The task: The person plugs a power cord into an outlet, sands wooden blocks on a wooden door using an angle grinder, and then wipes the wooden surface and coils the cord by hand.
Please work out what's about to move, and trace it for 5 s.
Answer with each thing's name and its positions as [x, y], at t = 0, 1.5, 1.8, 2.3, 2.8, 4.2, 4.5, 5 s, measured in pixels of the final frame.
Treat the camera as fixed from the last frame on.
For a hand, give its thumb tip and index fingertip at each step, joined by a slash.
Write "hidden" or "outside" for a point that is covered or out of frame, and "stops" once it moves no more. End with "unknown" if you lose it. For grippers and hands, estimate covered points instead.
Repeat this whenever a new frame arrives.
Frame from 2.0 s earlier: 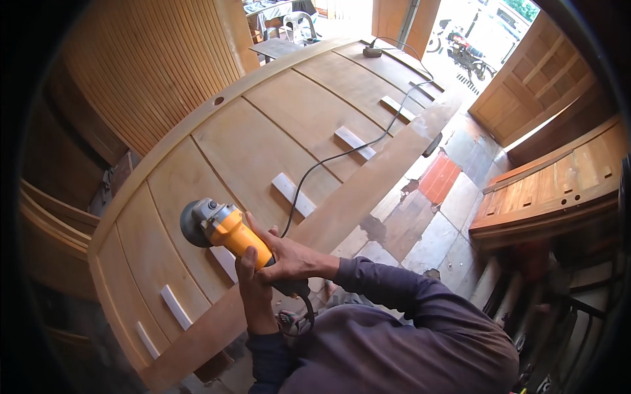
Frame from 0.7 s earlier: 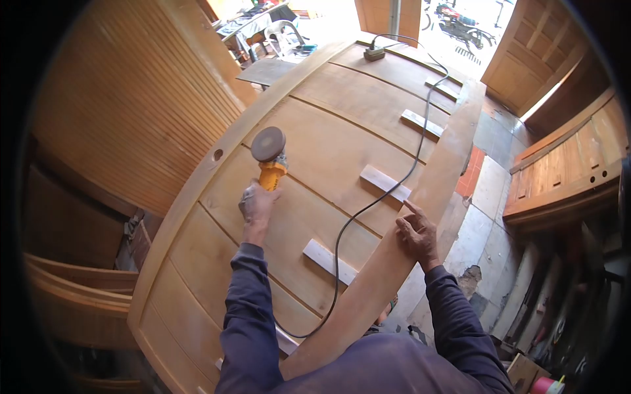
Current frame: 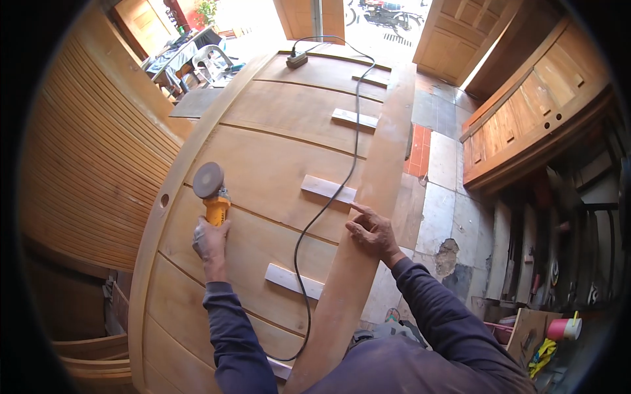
black power cord: [332, 200] [291, 209] stops
left hand: [228, 222]/[207, 222] [255, 389]/[234, 391] [253, 382]/[235, 381] [318, 388]/[298, 383] [332, 379]/[311, 372] outside outside outside

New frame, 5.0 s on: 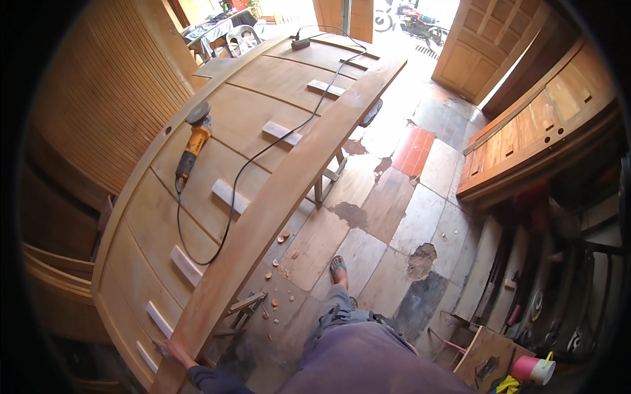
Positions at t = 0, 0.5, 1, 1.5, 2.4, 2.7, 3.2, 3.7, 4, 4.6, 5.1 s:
left hand: [161, 339]/[150, 339] [153, 338]/[145, 341] [313, 131]/[301, 118] [321, 117]/[307, 114] [308, 118]/[300, 119] [323, 92]/[313, 91] [378, 61]/[366, 58] [376, 61]/[365, 59] [372, 61]/[359, 58] [367, 60]/[360, 62] [370, 59]/[364, 58]

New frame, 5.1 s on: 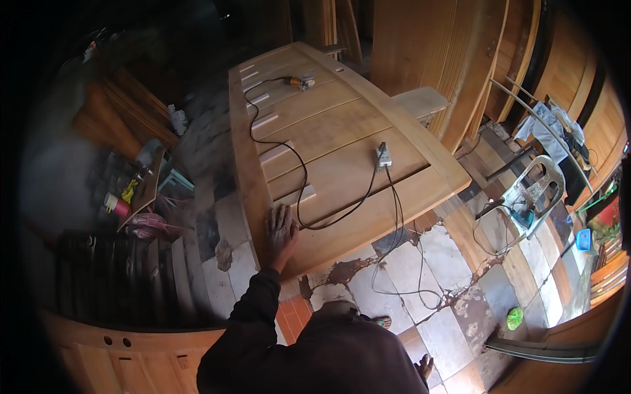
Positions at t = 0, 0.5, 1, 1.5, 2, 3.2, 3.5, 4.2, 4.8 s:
extension outlet box: [383, 157] [383, 157] [383, 157] [383, 157] [383, 157] [387, 164] [392, 161] [505, 221] [528, 238]
black power cord: [291, 149] [291, 149] [285, 149] [304, 116] [308, 146] [333, 173] [364, 171] [411, 174] [457, 179]
left hand: [296, 228]/[288, 208] [279, 196]/[275, 187] [259, 147]/[258, 136] [276, 121]/[277, 115] [331, 156]/[331, 147] [345, 188]/[348, 172] [367, 225]/[372, 195] [330, 156]/[331, 162] [375, 151]/[372, 152]
right hand: [426, 353]/[432, 356] [413, 278]/[427, 268] [391, 238]/[400, 232] [411, 226]/[405, 232] [408, 219]/[402, 223] [418, 206]/[411, 206] [435, 175]/[427, 177] [565, 206]/[554, 208] [561, 233]/[556, 238]

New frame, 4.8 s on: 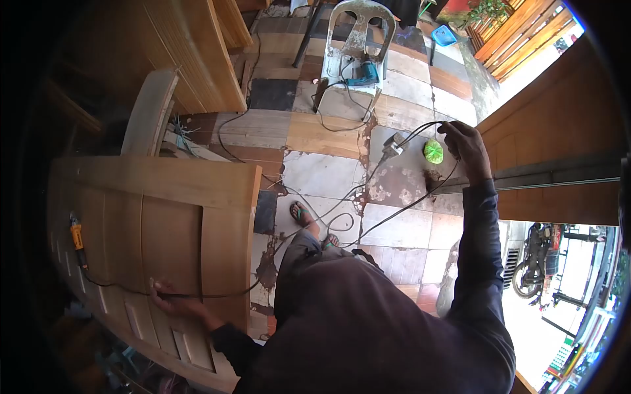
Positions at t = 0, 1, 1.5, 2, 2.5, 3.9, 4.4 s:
extension outlet box: [393, 147] [352, 43] [349, 64] stops
black power cord: [227, 295] [268, 138] [269, 184] [213, 204] [147, 211] [137, 213] [131, 196]
left hand: [156, 285]/[156, 279] [142, 219]/[139, 215] [173, 188]/[172, 192] [179, 203]/[164, 199] [182, 184]/[161, 183] [85, 234]/[84, 245] [93, 234]/[91, 244]
right hand: [447, 124]/[441, 132] [373, 14]/[373, 17] [377, 69]/[380, 70] [359, 143]/[363, 142] [278, 139]/[273, 131] [250, 175]/[249, 166] [253, 144]/[254, 135]

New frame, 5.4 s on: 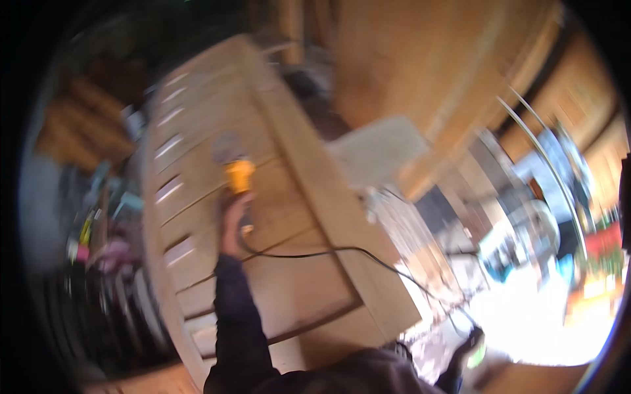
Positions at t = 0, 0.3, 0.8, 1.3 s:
yellow angle grinder: [240, 177] [269, 181] [481, 194] [539, 205]
black power cord: [355, 249] [420, 297] [501, 315] [525, 297]
left hand: [251, 193]/[245, 192] [290, 200]/[275, 184] [496, 222]/[484, 206] [544, 223]/[537, 211]
right hand: [477, 334]/[477, 326] [491, 338]/[493, 334] [524, 364]/[524, 362] [530, 341]/[533, 340]

